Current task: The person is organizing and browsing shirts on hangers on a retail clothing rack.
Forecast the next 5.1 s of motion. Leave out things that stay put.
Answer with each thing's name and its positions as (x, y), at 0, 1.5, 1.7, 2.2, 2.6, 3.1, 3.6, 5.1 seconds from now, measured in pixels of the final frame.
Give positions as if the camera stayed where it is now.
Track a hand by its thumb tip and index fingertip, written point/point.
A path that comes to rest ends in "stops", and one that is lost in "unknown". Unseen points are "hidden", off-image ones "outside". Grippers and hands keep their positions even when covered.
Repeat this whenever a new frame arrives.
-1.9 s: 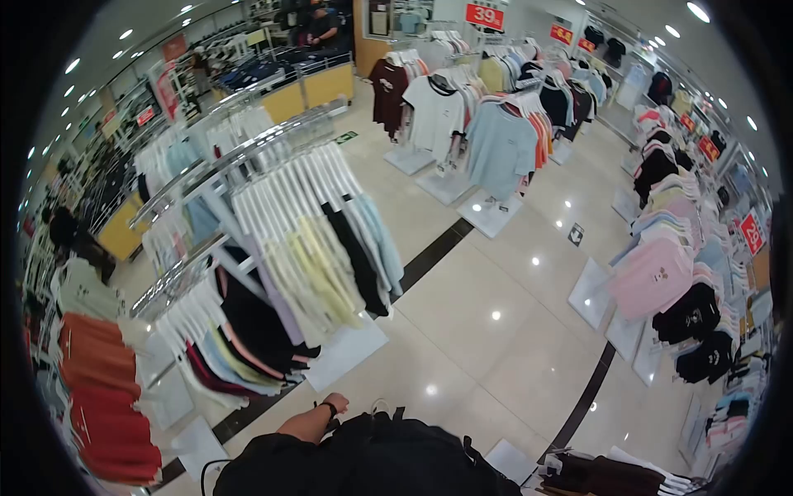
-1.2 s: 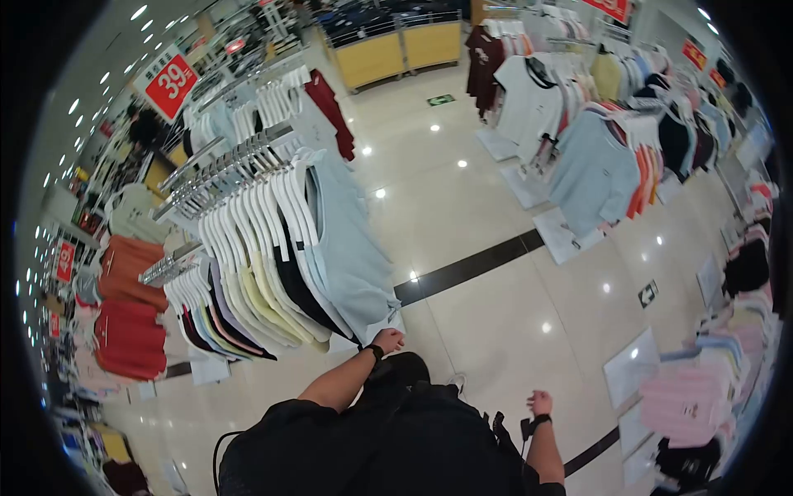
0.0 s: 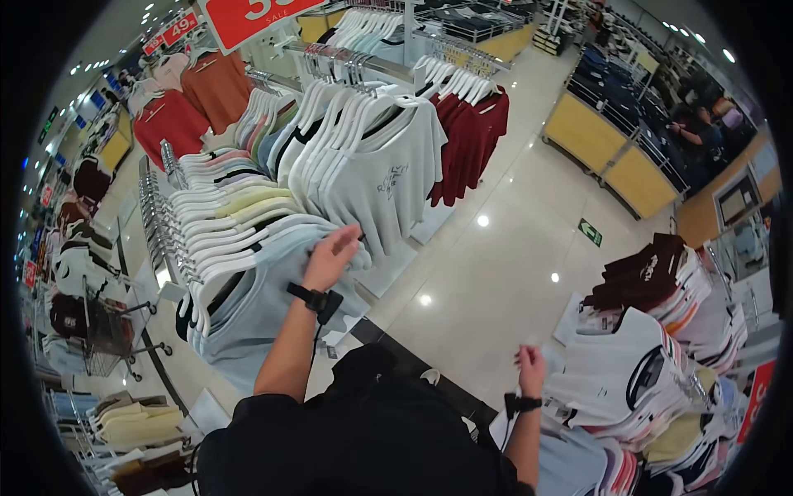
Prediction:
white T-shirt with grey print: (382, 186) (464, 161) (487, 159) (500, 131) (493, 113) (490, 118) stops
off-white T-shirt: hidden (413, 139) (413, 139) (413, 139) (413, 139) (389, 168) (383, 184) (396, 200)
left hand: (356, 241)/(357, 230) (415, 188)/(407, 190) (464, 163)/(456, 164) (491, 111)/(482, 116) (475, 115)/(470, 110) (405, 222)/(402, 225) (361, 186)/(361, 181) (362, 191)/(350, 179)
right hand: (522, 344)/(519, 343) (504, 127)/(495, 102) (516, 129)/(505, 113) (547, 128)/(545, 127) (522, 142)/(518, 141) (417, 111)/(410, 99) (425, 134)/(424, 129) (439, 129)/(433, 120)

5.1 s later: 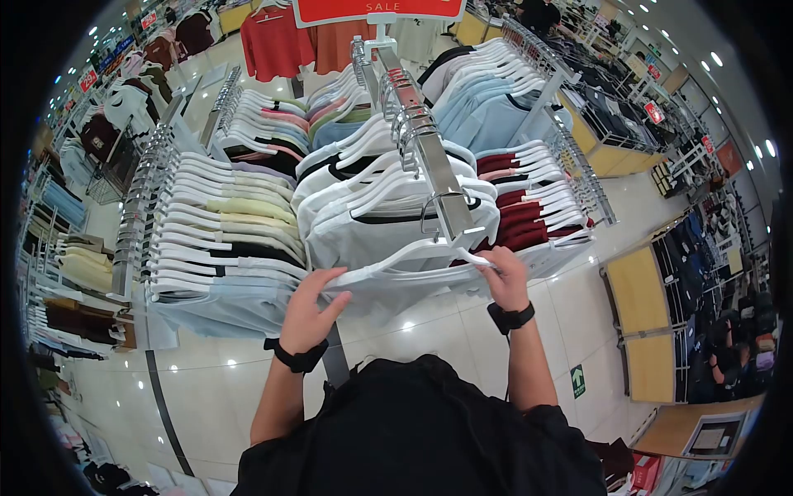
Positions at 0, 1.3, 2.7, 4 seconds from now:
white T-shirt with grey print: (549, 259) (551, 286) (419, 274) (422, 285)
off-white T-shirt: (399, 285) (422, 262) stops
plain white T-shirt: (497, 192) (497, 192) (497, 192) (524, 192)
left hand: (341, 293)/(339, 270) (565, 290)/(563, 271) (533, 269)/(533, 261) (539, 178)/(538, 172)
right hand: (478, 263)/(479, 251) (586, 274)/(587, 274) (563, 266)/(562, 262) (576, 188)/(574, 180)

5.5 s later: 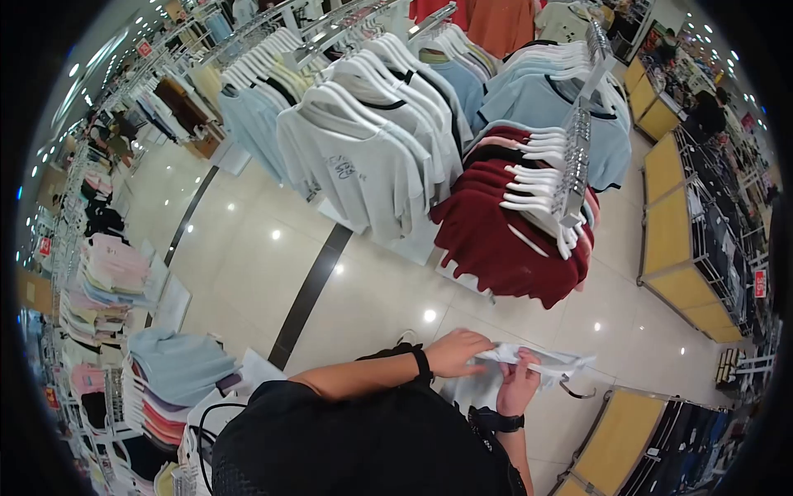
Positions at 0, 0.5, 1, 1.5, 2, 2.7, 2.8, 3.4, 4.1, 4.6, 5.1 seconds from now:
plain white T-shirt: (496, 372) (375, 286) (321, 169) (314, 151) stops
white T-shirt with black trim: hidden hidden (255, 99) (255, 99) (255, 99) (255, 99) (255, 99) (243, 93) (250, 97) (220, 181) (256, 243)
bunch of light blue T-shirts: (254, 130) (254, 130) (254, 130) (254, 130) (254, 130) (235, 119) (238, 120) (248, 125) (237, 132) (254, 130) (254, 130)
left hand: (478, 366)/(487, 345) (314, 249)/(309, 253) (277, 142)/(274, 144) (262, 162)/(264, 158) (217, 145)/(220, 141) (218, 102)/(218, 94) (223, 103)/(223, 95) (213, 88)/(218, 86) (210, 100)/(207, 104) (213, 166)/(211, 171) (223, 233)/(221, 233)
right hand: (529, 359)/(526, 355) (451, 331)/(446, 325) (357, 257)/(357, 253) (299, 185)/(298, 181) (296, 124)/(300, 123) (237, 106)/(245, 104) (237, 100)/(243, 99) (238, 92)/(246, 88) (239, 107)/(247, 96) (250, 169)/(257, 166) (240, 289)/(247, 288)

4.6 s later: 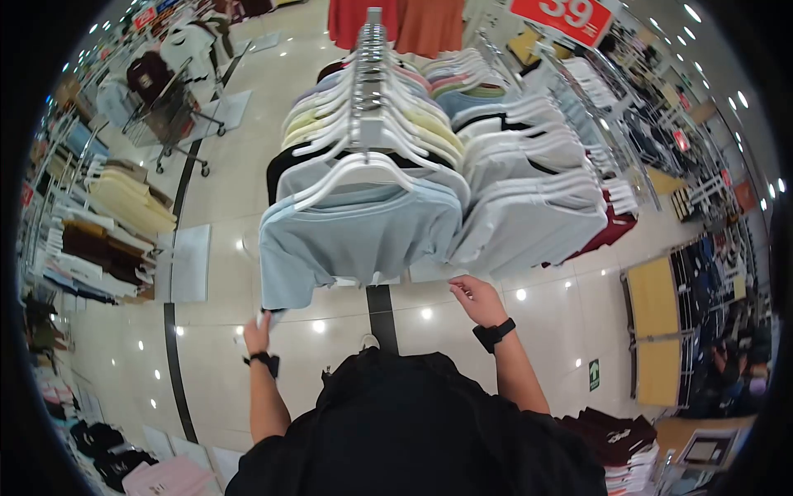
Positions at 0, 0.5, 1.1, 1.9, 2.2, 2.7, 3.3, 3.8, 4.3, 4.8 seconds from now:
white T-shirt with black trim: (273, 320) (395, 355) (562, 252) (522, 216) (543, 213) (530, 226) stops
left hand: (267, 309)/(260, 317) (384, 375)/(370, 378) (558, 218)/(532, 222) (519, 182)/(502, 183) (557, 180)/(555, 158) (562, 149)/(550, 140) (600, 246)/(600, 240) (597, 282)/(590, 276) (625, 254)/(619, 249) (620, 263)/(613, 259)
right hand: (459, 281)/(458, 273) (516, 390)/(514, 385) (545, 400)/(543, 396) (560, 327)/(557, 325) (568, 296)/(565, 295) (590, 259)/(585, 258) (609, 273)/(606, 271) (641, 227)/(647, 217) (631, 215)/(634, 206) (635, 212)/(639, 203)

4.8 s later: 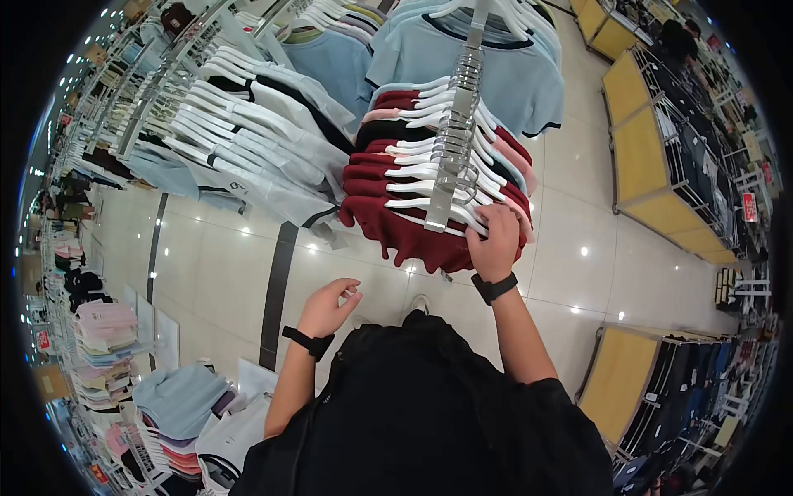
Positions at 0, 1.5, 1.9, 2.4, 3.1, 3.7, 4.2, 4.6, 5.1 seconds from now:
dark red T-shirt: (421, 242) (437, 235) (453, 228) (453, 228) hidden hidden hidden hidden hidden
left hand: (358, 293)/(355, 281) (251, 320)/(253, 310) (236, 308)/(240, 305) (246, 371)/(251, 372) (218, 347)/(223, 348) (150, 284)/(155, 285) (143, 287)/(146, 287) (134, 263)/(137, 264) (121, 229)/(123, 231)
right hand: (474, 223)/(479, 206) (455, 238)/(474, 228) (346, 296)/(352, 292) (323, 256)/(328, 260) (233, 228)/(237, 229) (215, 222)/(219, 225) (162, 187)/(165, 189) (178, 189)/(181, 189) (162, 204)/(166, 204)

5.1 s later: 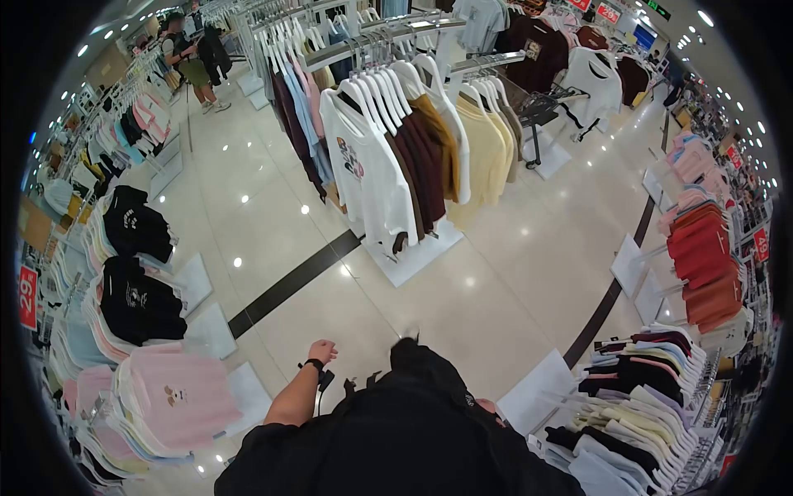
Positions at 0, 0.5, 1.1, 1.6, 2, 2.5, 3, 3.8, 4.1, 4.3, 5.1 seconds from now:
white sweatshirt with colourful print: (368, 174) (368, 174) (363, 157) (362, 160) (356, 157) (349, 145) stops
light blue sweatshirt: hidden hidden (297, 84) (297, 84) (297, 84) (297, 84) (297, 84) (297, 84) (297, 84) (292, 77) (297, 67)
left hand: (332, 340)/(333, 342) (320, 236)/(321, 239) (328, 98)/(326, 90) (337, 110)/(332, 106) (314, 112)/(317, 102) (274, 157)/(277, 153) (234, 153)/(240, 151) (240, 101)/(244, 96) (261, 63)/(263, 49) (274, 63)/(275, 53) (272, 56)/(277, 43)
right hand: (470, 399)/(469, 397) (466, 291)/(465, 294) (445, 326)/(446, 327) (379, 336)/(381, 336) (388, 315)/(389, 318) (354, 255)/(359, 257) (267, 93)/(282, 77) (272, 77)/(284, 59) (280, 86)/(287, 75) (272, 79)/(284, 74) (281, 59)/(289, 58)

